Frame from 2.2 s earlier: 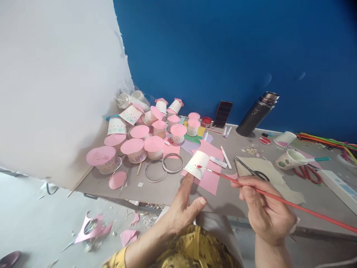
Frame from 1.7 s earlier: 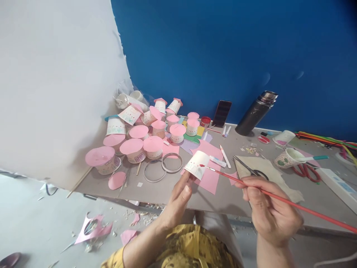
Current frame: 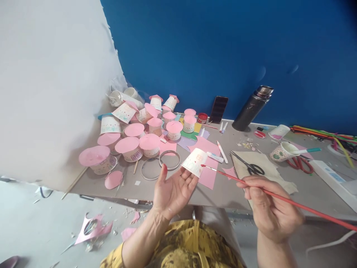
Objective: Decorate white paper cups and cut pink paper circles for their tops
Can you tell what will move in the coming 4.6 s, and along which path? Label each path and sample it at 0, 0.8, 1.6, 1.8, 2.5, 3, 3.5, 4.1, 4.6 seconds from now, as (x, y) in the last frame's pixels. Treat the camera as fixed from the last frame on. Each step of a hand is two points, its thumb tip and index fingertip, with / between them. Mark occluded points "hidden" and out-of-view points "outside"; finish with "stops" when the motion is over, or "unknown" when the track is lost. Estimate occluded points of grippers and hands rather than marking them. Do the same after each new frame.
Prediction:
white paper cup with painted face: (195, 162) (196, 163) (198, 166) (202, 169) (202, 172) (201, 173) (202, 174) (202, 176) (202, 177)
long red paintbrush: (276, 195) (280, 197) (283, 202) (284, 204) (279, 199) (284, 204) (286, 208) (289, 209) (289, 212)
left hand: (171, 163)/(189, 160) (170, 162)/(190, 159) (215, 215)/(209, 171) (216, 221)/(210, 175) (209, 228)/(206, 186) (209, 230)/(208, 183) (211, 235)/(212, 180) stops
right hand: (251, 188)/(246, 184) (251, 187)/(245, 184) (260, 193)/(254, 192) (253, 192)/(248, 191) (246, 189)/(240, 189) (251, 194)/(244, 193) (253, 198)/(247, 197) (262, 201)/(256, 200) (258, 202)/(252, 201)

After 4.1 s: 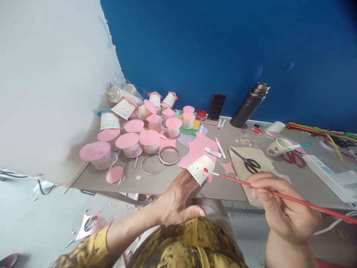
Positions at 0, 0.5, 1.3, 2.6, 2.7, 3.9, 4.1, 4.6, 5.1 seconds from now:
white paper cup with painted face: (201, 169) (201, 170) (201, 171) (199, 169) (199, 169) (197, 131) (195, 131) (198, 131) (199, 133)
long red paintbrush: (282, 196) (281, 198) (287, 200) (277, 191) (278, 190) (275, 130) (262, 130) (258, 131) (258, 132)
left hand: (208, 221)/(212, 171) (207, 221)/(212, 172) (209, 226)/(210, 176) (208, 218)/(206, 176) (208, 217)/(206, 176) (179, 126)/(194, 130) (181, 127)/(192, 136) (187, 135)/(198, 130) (186, 135)/(198, 130)
right hand: (257, 190)/(252, 189) (253, 191)/(248, 190) (258, 189)/(253, 188) (241, 182)/(237, 181) (246, 182)/(242, 180) (245, 132)/(239, 132) (238, 132)/(232, 132) (235, 134)/(230, 135) (236, 135)/(230, 135)

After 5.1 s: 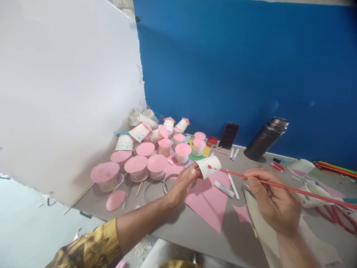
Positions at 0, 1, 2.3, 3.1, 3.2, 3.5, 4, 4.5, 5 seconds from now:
white paper cup with painted face: (209, 167) (209, 168) (200, 166) (200, 165) (202, 166) (205, 172) (251, 158) (245, 164) (245, 164)
long red paintbrush: (282, 187) (289, 195) (229, 117) (222, 120) stops
left hand: (196, 169)/(209, 163) (190, 157)/(208, 162) (183, 155)/(199, 159) (181, 153)/(199, 157) (182, 154)/(201, 159) (186, 156)/(207, 165) (193, 166)/(201, 177) (206, 180)/(196, 191) (220, 225)/(212, 229)
right hand: (253, 178)/(246, 177) (254, 185)/(248, 184) (223, 121)/(224, 125) (213, 165)/(210, 156) (213, 168)/(211, 157) (213, 172)/(210, 163) (251, 153)/(258, 156) (260, 151)/(261, 155) unknown

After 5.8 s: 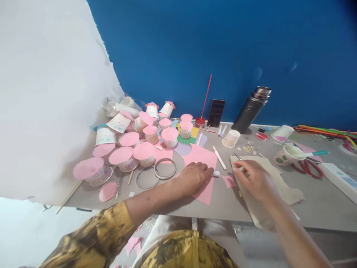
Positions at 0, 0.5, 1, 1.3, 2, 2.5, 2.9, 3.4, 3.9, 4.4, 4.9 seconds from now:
smaller metal ring: (165, 168) (165, 168) (165, 168) (165, 168) (166, 169) (197, 189) (196, 190) (196, 192) (189, 181) (170, 160) (170, 160)
larger metal ring: (147, 179) (147, 179) (147, 179) (147, 179) (147, 179) (147, 179) (147, 179) (147, 179) (147, 179) (149, 178) (190, 194)
small white glue tube: (215, 173) (219, 169) (219, 159) (220, 152) (224, 157) stops
white pencil: (219, 158) (209, 162) (210, 158) (213, 150) (217, 154) stops
large pink paper sheet with cut edges: (201, 167) (197, 181) stops
left hand: (206, 178)/(209, 177) (193, 202)/(200, 196) (194, 206)/(200, 200) (198, 210)/(201, 204) (162, 178)/(167, 177) (193, 202)/(199, 203) (190, 204)/(192, 184) (195, 207)/(190, 173) (184, 191)/(188, 193) (153, 186)/(154, 186) (183, 207)/(186, 211)
right hand: (237, 170)/(234, 167) (218, 171)/(219, 171) (217, 161)/(219, 159) (219, 151)/(220, 150) (210, 197)/(204, 197) (210, 196)/(206, 195) (216, 191)/(211, 186) (215, 191)/(211, 188) (214, 192)/(211, 190) stops

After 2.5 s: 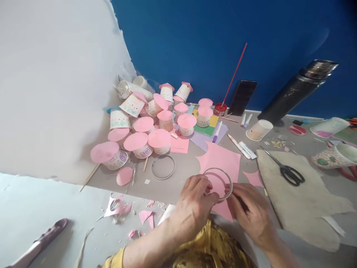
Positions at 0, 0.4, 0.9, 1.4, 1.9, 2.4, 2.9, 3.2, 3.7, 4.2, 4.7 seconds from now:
smaller metal ring: (217, 184) (215, 184) (215, 186) (207, 174) (185, 149) stops
larger metal ring: (163, 167) (163, 167) (163, 167) (163, 167) (163, 166) (208, 189) (213, 188) (213, 188) (212, 188) (209, 188) (209, 189)
left hand: (211, 197)/(219, 199) (207, 198)/(211, 178) (213, 201)/(210, 166) (202, 184)/(206, 187) (168, 174)/(169, 175) (201, 201)/(204, 206) (195, 197)/(202, 194) (197, 199)/(200, 201) (194, 206)/(201, 204) stops
right hand: (232, 193)/(226, 191) (238, 188)/(233, 182) (237, 188)/(232, 185) (236, 189)/(232, 186) (234, 190)/(231, 187) (235, 189)/(231, 188) (234, 190)/(228, 187) (223, 199)/(220, 194) (213, 202)/(211, 201) (211, 202)/(209, 203) (211, 203)/(207, 203)

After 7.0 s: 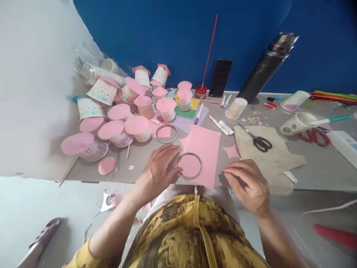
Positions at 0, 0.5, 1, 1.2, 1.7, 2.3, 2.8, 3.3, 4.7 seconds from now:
white pencil: (218, 125) (218, 125) (218, 125) (218, 125) (218, 125) (218, 125) (218, 125) (217, 126) (223, 140)
left hand: (182, 169)/(183, 150) (186, 176)/(191, 159) (185, 178)/(189, 153) (184, 178)/(189, 154) (186, 177)/(189, 154) (180, 174)/(187, 171) (185, 181)/(195, 179) (188, 181)/(196, 178) (191, 173)/(185, 147)
right hand: (227, 172)/(221, 173) (218, 173)/(214, 176) (203, 185)/(200, 186) (203, 184)/(200, 186) (202, 185)/(201, 186) (219, 175)/(213, 174) (234, 122)/(231, 127) (218, 120)/(219, 124) (212, 139)/(210, 141)

